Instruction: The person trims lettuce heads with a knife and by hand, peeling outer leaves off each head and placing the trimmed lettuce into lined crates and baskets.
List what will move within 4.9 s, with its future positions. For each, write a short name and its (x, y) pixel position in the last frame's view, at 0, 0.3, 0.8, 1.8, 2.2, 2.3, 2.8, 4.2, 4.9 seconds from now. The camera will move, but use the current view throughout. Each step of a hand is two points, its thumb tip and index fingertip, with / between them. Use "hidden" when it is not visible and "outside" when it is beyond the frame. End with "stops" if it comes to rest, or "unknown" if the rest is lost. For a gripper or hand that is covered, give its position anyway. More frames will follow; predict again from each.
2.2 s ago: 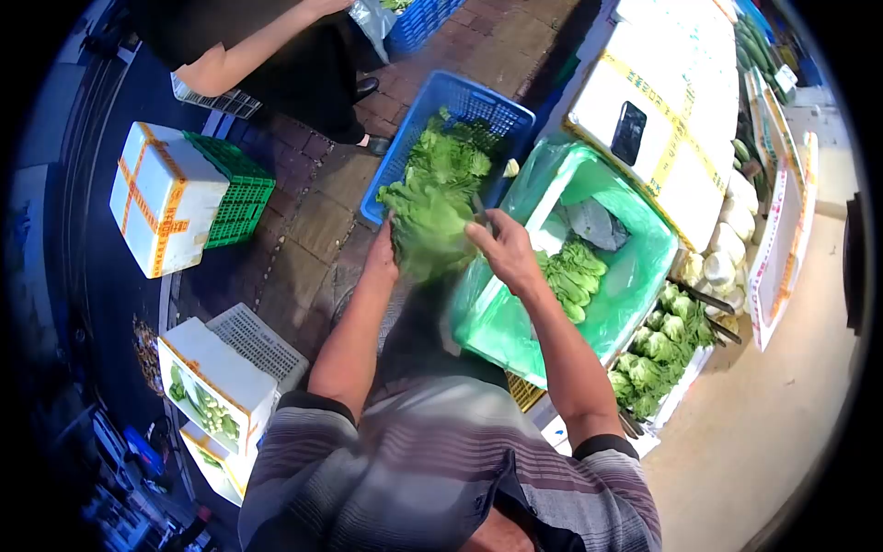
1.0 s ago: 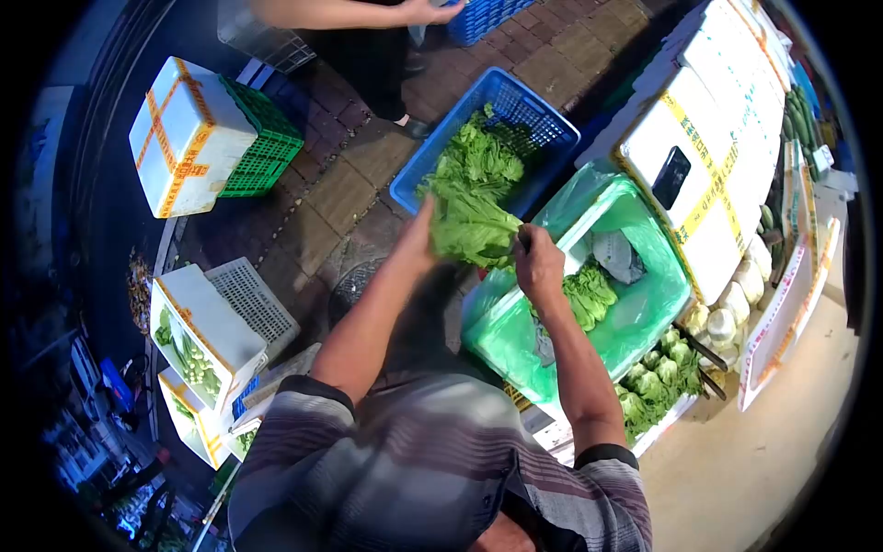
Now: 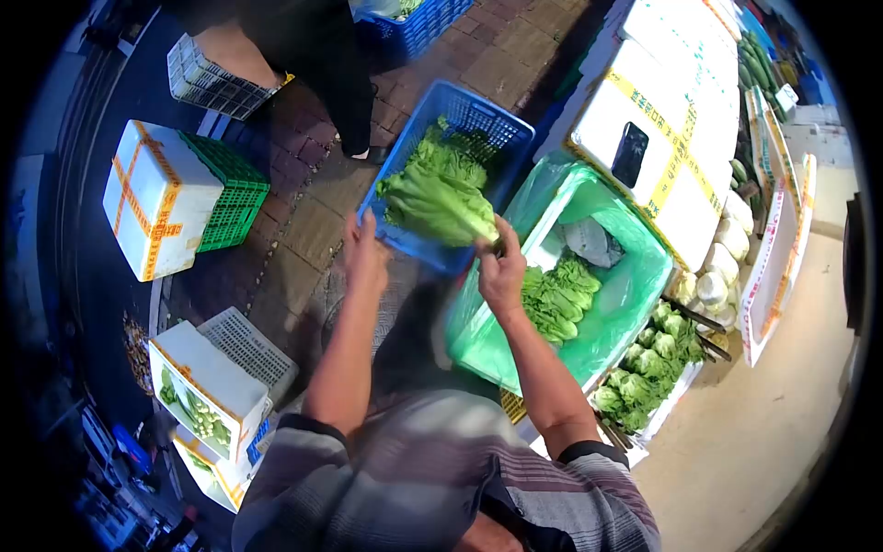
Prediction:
knife with red and black handle: (486, 248) (451, 291) (488, 282) (531, 341) (581, 391) (604, 407) (662, 389) (576, 400) (563, 407)
foam box with green liner: (560, 279) (560, 279) (560, 279) (560, 279) (560, 279) (560, 279) (556, 284) (553, 282) (542, 291)
green lettuce head: (441, 204) (423, 220) (448, 220) (510, 244) (616, 334) (637, 367) (685, 383) (688, 375) hidden
left hand: (372, 217)/(378, 206) (387, 213)/(424, 204) (418, 220)/(448, 208) (496, 238)/(508, 229) (629, 339)/(621, 311) (650, 357)/(642, 332) (540, 337)/(525, 325) (513, 279)/(508, 254) (503, 283)/(498, 265)
right hand: (479, 241)/(494, 217) (451, 288)/(453, 268) (480, 272)/(486, 270) (524, 295)/(538, 270) (608, 365)/(609, 348) (639, 389)/(634, 377) (690, 386)/(681, 387) (572, 398)/(579, 401) (558, 406)/(565, 409)

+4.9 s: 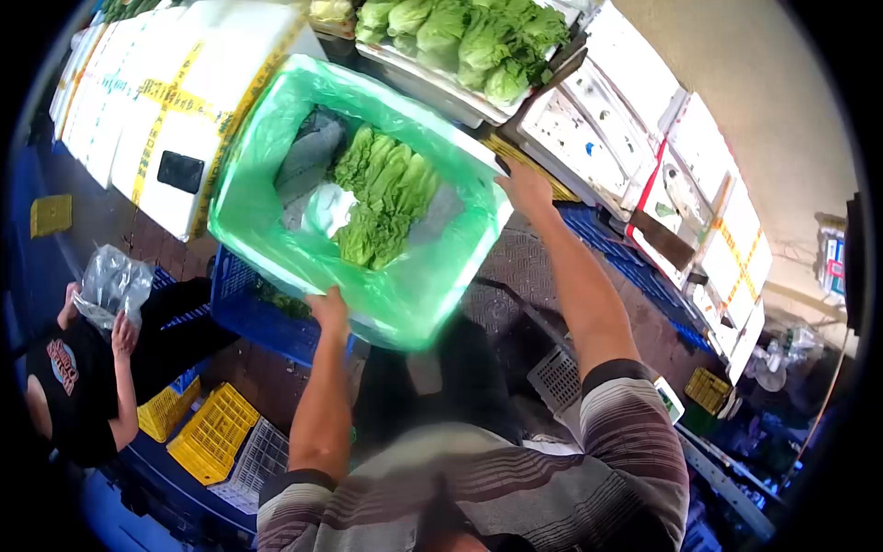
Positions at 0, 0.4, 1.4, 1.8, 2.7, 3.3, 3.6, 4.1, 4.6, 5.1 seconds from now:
knife with red and black handle: (504, 167) (537, 226) hidden hidden hidden hidden hidden (498, 427) (508, 422) (520, 424)
foam box with green liner: (362, 204) (367, 209) (365, 204) (368, 204) (495, 258) stops
left hand: (332, 285)/(320, 287) (335, 286)/(327, 280) (341, 285)/(333, 282) (345, 286)/(336, 281) (501, 370)/(487, 365) (372, 255)/(368, 267) (406, 265)/(381, 248) (500, 291)/(478, 293) (504, 285)/(474, 290) (503, 284)/(495, 286)
right hand: (499, 179)/(509, 160) (507, 178)/(517, 167) (448, 235)/(438, 238) (450, 235)/(436, 237) (540, 330)/(532, 333) (516, 370)/(510, 376) (503, 392)/(498, 397) (505, 404)/(500, 407) (512, 401)/(503, 401) (526, 404)/(509, 407)

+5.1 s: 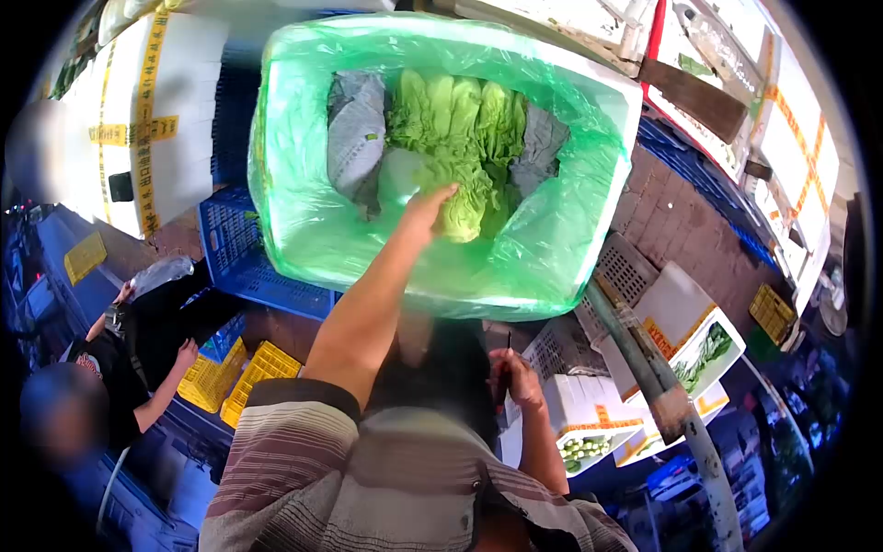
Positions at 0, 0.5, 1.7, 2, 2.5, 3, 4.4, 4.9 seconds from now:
knife with red and black handle: (504, 378) (357, 306) (215, 374) (217, 374) (215, 358) (213, 352) (202, 391) (194, 344)
green lettuce head: (459, 197) (296, 243) (201, 357) (203, 357) (209, 371) (199, 386) (178, 365) (159, 366)
left hand: (454, 187)/(453, 191) (285, 236)/(322, 216) (206, 352)/(213, 334) (209, 352)/(218, 336) (211, 368)/(222, 352) (208, 386)/(216, 373) (186, 374)/(189, 337) (174, 367)/(171, 320)
right hand: (510, 351)/(494, 352) (363, 324)/(365, 269) (223, 382)/(200, 348) (224, 379)/(200, 352) (214, 364)/(213, 351) (217, 366)/(222, 358) (207, 390)/(183, 379) (195, 354)/(197, 344)

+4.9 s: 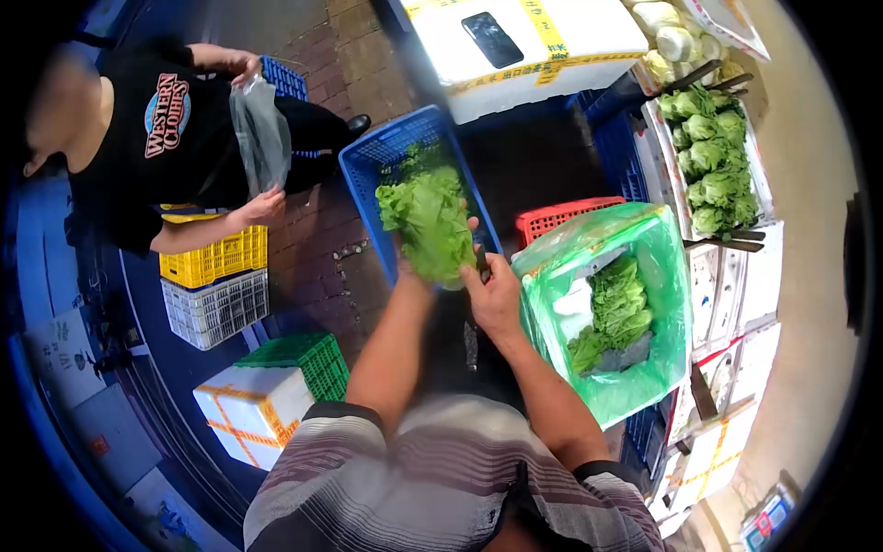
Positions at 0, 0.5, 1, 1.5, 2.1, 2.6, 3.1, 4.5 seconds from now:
knife with red and black handle: (480, 262) (481, 291) (527, 263) (678, 293) (702, 247) (700, 279) (604, 360) (634, 277)
green lettuce head: (429, 225) (444, 203) (503, 200) (734, 259) (742, 226) (746, 243) (746, 243) hidden
left hand: (391, 224)/(446, 196) (399, 201)/(444, 172) (444, 175)/(489, 165) (659, 219)/(654, 218) (498, 273)/(494, 273) (566, 259)/(557, 255) (608, 301)/(600, 299) (597, 321)/(588, 320)
right hand: (466, 266)/(479, 264) (502, 249)/(506, 249) (513, 265)/(521, 254) (698, 272)/(697, 268) (736, 222)/(727, 232) (732, 250)/(724, 249) (617, 324)/(613, 329) (631, 276)/(639, 276)

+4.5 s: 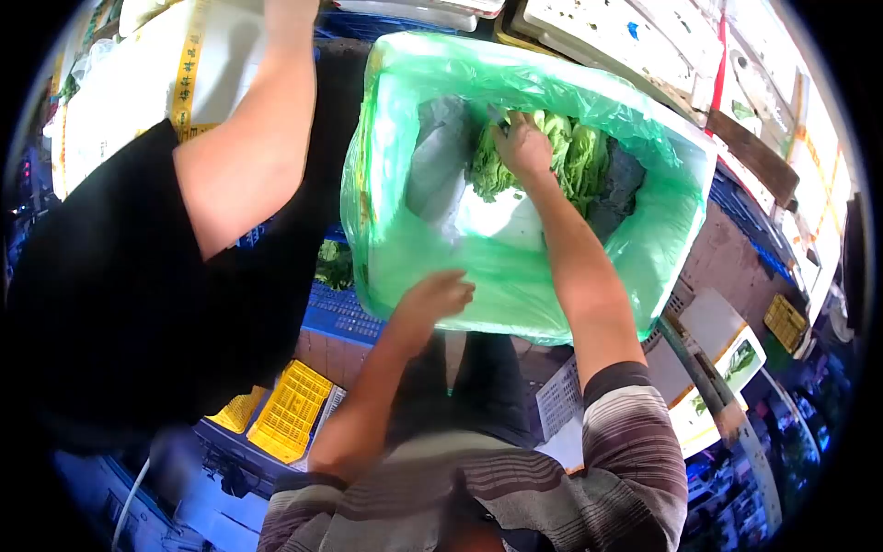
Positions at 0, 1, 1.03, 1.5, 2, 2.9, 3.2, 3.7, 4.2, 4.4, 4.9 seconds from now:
knife with red and black handle: (502, 124) (503, 125) (503, 122) (536, 172) (538, 184) (518, 382) (440, 421) (341, 486) (352, 516) (353, 521) (366, 516)
blue plastic basket: (331, 283) (359, 302) (360, 301) (364, 303) (371, 339) (371, 362) stops
green lettuce head: (502, 155) (503, 164) (504, 163) (505, 172) (506, 172) (425, 324) (337, 427) (346, 462) (370, 485) (374, 483) (386, 497)
left hand: (455, 289)/(463, 279) (414, 260)/(414, 262) (414, 258)/(414, 260) (395, 279)/(396, 278) (412, 354)/(412, 354) (370, 364)/(363, 329) (316, 465)/(290, 429) (339, 482)/(334, 464) (361, 497)/(353, 484) (370, 496)/(359, 483) (387, 509)/(375, 496)
right hand: (494, 130)/(510, 114) (496, 133)/(508, 114) (499, 135)/(511, 115) (516, 157)/(528, 148) (515, 165)/(529, 152) (503, 317)/(501, 311) (375, 386)/(382, 379) (351, 498)/(328, 473) (362, 524)/(342, 507) (361, 529)/(343, 513) (364, 522)/(359, 508)

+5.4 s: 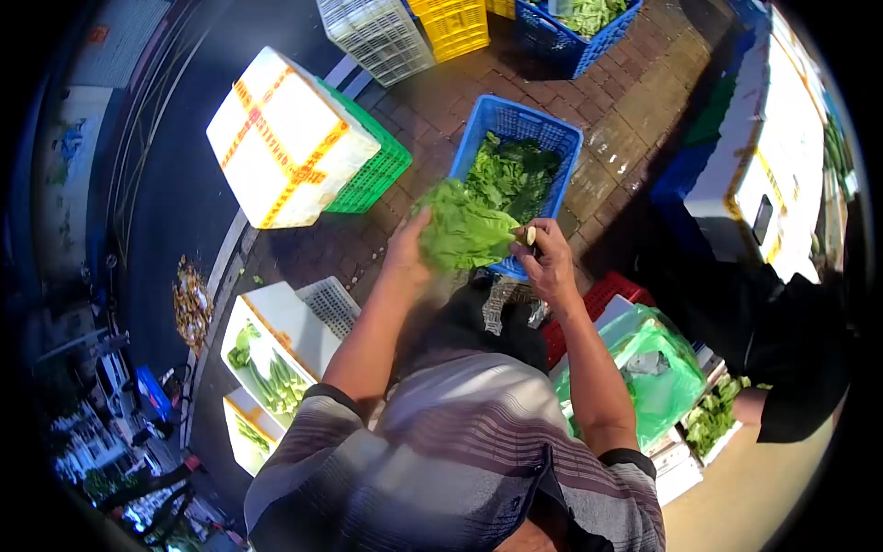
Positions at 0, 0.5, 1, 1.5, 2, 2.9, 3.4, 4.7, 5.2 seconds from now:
knife with red and black handle: (520, 235) (550, 260) (527, 278) (519, 252) (509, 249) (541, 301) hidden (695, 421) (576, 421)
green lettuce head: (464, 229) (453, 238) (473, 216) (471, 212) (469, 210) (480, 208) (542, 250) (698, 433) (690, 424)
left hand: (429, 209)/(436, 198) (409, 217)/(424, 207) (402, 208)/(414, 201) (445, 197)/(477, 193) (446, 198)/(473, 193) (477, 195)/(504, 196) (553, 240)/(562, 246) (616, 305)/(607, 302) (650, 369)/(641, 362)
right hand: (518, 246)/(521, 234) (534, 233)/(533, 226) (520, 244)/(518, 235) (517, 258)/(519, 250) (505, 250)/(512, 250) (530, 236)/(520, 257) (567, 296)/(576, 286) (715, 432)/(711, 428) (598, 421)/(595, 419)

